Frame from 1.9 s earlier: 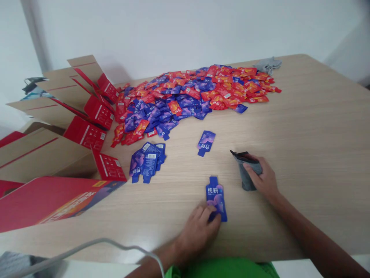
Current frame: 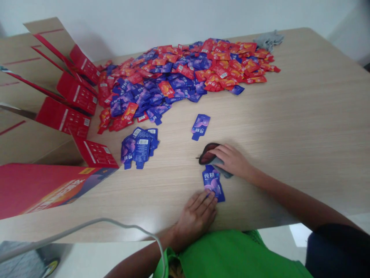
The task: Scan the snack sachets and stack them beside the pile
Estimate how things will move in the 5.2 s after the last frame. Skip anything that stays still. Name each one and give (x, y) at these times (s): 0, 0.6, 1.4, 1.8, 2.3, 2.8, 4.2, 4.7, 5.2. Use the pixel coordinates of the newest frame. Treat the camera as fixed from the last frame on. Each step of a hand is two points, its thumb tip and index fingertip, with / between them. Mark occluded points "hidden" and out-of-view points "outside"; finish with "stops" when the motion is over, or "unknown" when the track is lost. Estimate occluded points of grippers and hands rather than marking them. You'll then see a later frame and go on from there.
gray zippered pouch: (215, 158) (217, 150) (222, 159) (227, 166) (232, 161) (216, 154) (203, 195) (209, 172) (215, 151)
left hand: (215, 213)/(218, 202) (216, 212)/(217, 198) (217, 211)/(214, 196) (209, 210)/(215, 197) (213, 218)/(216, 206) (214, 218)/(217, 206) (211, 218)/(216, 211) (212, 217)/(216, 208) (212, 217)/(216, 207)
right hand: (214, 163)/(208, 154) (217, 155)/(213, 145) (221, 160)/(219, 148) (226, 173)/(224, 163) (228, 164)/(228, 150) (217, 158)/(212, 146) (206, 195)/(199, 185) (209, 179)/(206, 164) (215, 155)/(212, 142)

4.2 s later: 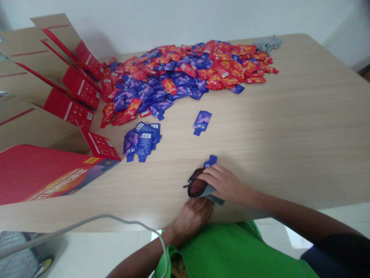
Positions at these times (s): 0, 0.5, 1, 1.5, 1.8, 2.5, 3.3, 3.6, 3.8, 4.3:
gray zippered pouch: (203, 186) (210, 163) (217, 143) (208, 159) (210, 161) (224, 140) (246, 145) (246, 146) (244, 147) (211, 172)
purple snack sachet: (209, 171) (209, 179) (210, 176) (209, 177) (209, 178) (210, 173) (205, 173) (216, 165) (216, 172) (215, 177)
left hand: (211, 208)/(215, 202) (212, 208)/(216, 199) (212, 207)/(216, 198) (211, 207)/(215, 198) (211, 207)/(216, 198) (217, 198)/(218, 186) (216, 160)/(219, 155) (214, 186)/(221, 190) (212, 201)/(216, 192) (215, 209)/(216, 195)
right hand: (207, 186)/(200, 176) (210, 170)/(207, 155) (216, 148)/(214, 135) (210, 163)/(203, 151) (210, 165)/(206, 151) (224, 143)/(222, 131) (245, 141)/(249, 133) (243, 142)/(248, 134) (242, 143)/(245, 135) (215, 173)/(207, 166)

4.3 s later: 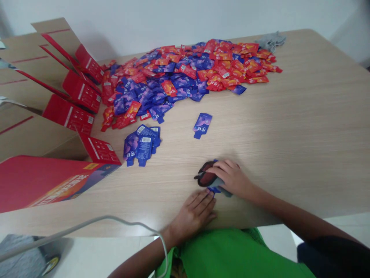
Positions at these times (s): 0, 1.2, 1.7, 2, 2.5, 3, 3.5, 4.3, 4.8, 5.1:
gray zippered pouch: (212, 177) (212, 169) (208, 184) (220, 146) (211, 166) (206, 190) (238, 138) (251, 148) (251, 148) (245, 153)
purple snack sachet: (216, 182) (214, 180) (214, 173) (215, 177) (214, 180) (215, 172) (213, 175) (156, 147) stops
purple snack sachet: (202, 124) (202, 124) (202, 124) (202, 124) (202, 124) (202, 124) (202, 124) (203, 124) (211, 166) (211, 172)
left hand: (215, 215)/(216, 201) (216, 215)/(219, 202) (216, 215)/(218, 203) (216, 215)/(218, 202) (216, 215)/(218, 202) (216, 213)/(218, 207) (209, 196)/(210, 188) (209, 139)/(206, 127) (217, 192)/(212, 173) (212, 207)/(213, 190)
right hand: (215, 178)/(207, 171) (214, 172)/(208, 162) (210, 186)/(202, 178) (222, 149)/(218, 138) (212, 170)/(206, 159) (208, 190)/(200, 183) (235, 138)/(239, 126) (249, 144)/(253, 136) (249, 143)/(254, 135) (241, 149)/(243, 139)

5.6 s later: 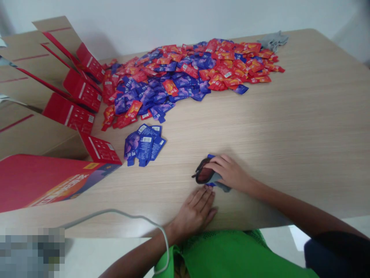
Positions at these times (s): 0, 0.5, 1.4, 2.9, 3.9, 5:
gray zippered pouch: (210, 174) (206, 182) (211, 140) (202, 179) (203, 164) (246, 144)
left hand: (215, 212)/(216, 196) (215, 211)/(216, 197) (215, 210)/(216, 195) (215, 209)/(215, 196) (215, 208)/(215, 194) (214, 160)/(208, 147)
right hand: (213, 177)/(204, 168) (208, 182)/(199, 176) (214, 144)/(208, 133) (207, 178)/(198, 170) (206, 167)/(198, 157) (243, 140)/(247, 132)

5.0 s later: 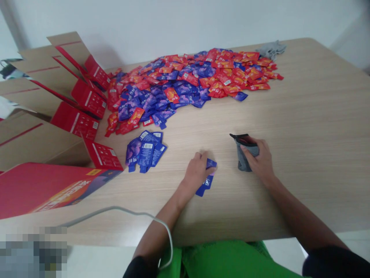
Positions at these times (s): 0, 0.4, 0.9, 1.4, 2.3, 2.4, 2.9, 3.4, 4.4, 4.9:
gray zippered pouch: (246, 151) (247, 152) (239, 153) (206, 170) (209, 165) (203, 188) (211, 164) (214, 146) (204, 187) (214, 142)
purple snack sachet: (206, 177) (213, 169) (210, 174) (209, 180) (209, 179) (210, 171) (208, 178) (209, 175) (209, 170) (208, 173)
left hand: (214, 167)/(209, 153) (214, 186)/(220, 189) (213, 206)/(217, 197) (215, 212)/(216, 198) (216, 212)/(217, 199) (216, 211)/(216, 203) (216, 212)/(217, 199) (216, 210)/(217, 197) (215, 211)/(216, 203) (217, 207)/(217, 193)
right hand: (243, 147)/(247, 139) (244, 148)/(247, 139) (236, 151)/(238, 140) (209, 173)/(200, 163) (211, 169)/(205, 156) (208, 186)/(199, 180) (212, 168)/(207, 154) (215, 150)/(210, 137) (206, 189)/(199, 181) (217, 147)/(212, 136)

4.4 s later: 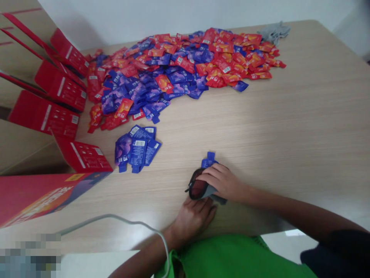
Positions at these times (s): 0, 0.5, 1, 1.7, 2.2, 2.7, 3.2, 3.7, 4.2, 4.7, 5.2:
gray zippered pouch: (203, 186) (213, 138) (248, 137) (242, 143) (240, 143) (246, 139) (238, 149) (228, 160) (222, 143) (211, 151) (204, 174)
purple snack sachet: (208, 168) (208, 173) (181, 155) (156, 149) stops
purple snack sachet: (161, 105) (161, 105) (161, 105) (161, 105) (162, 101) (217, 158) (217, 174) (211, 179) (213, 176) stops
left hand: (214, 210)/(215, 202) (217, 206)/(216, 192) (193, 173)/(192, 165) (181, 112)/(176, 101) (169, 109)/(164, 104) (217, 168)/(214, 157) (206, 199)/(208, 188) (210, 207)/(213, 197) (215, 210)/(216, 196) stops
right hand: (205, 187)/(197, 179) (215, 143)/(211, 131) (246, 134)/(250, 124) (240, 139)/(242, 131) (238, 139)/(239, 132) (245, 134)/(248, 125) (236, 158)/(236, 141) (228, 166)/(225, 149) (225, 150)/(221, 134) (216, 155)/(208, 144) (207, 183)/(199, 170)

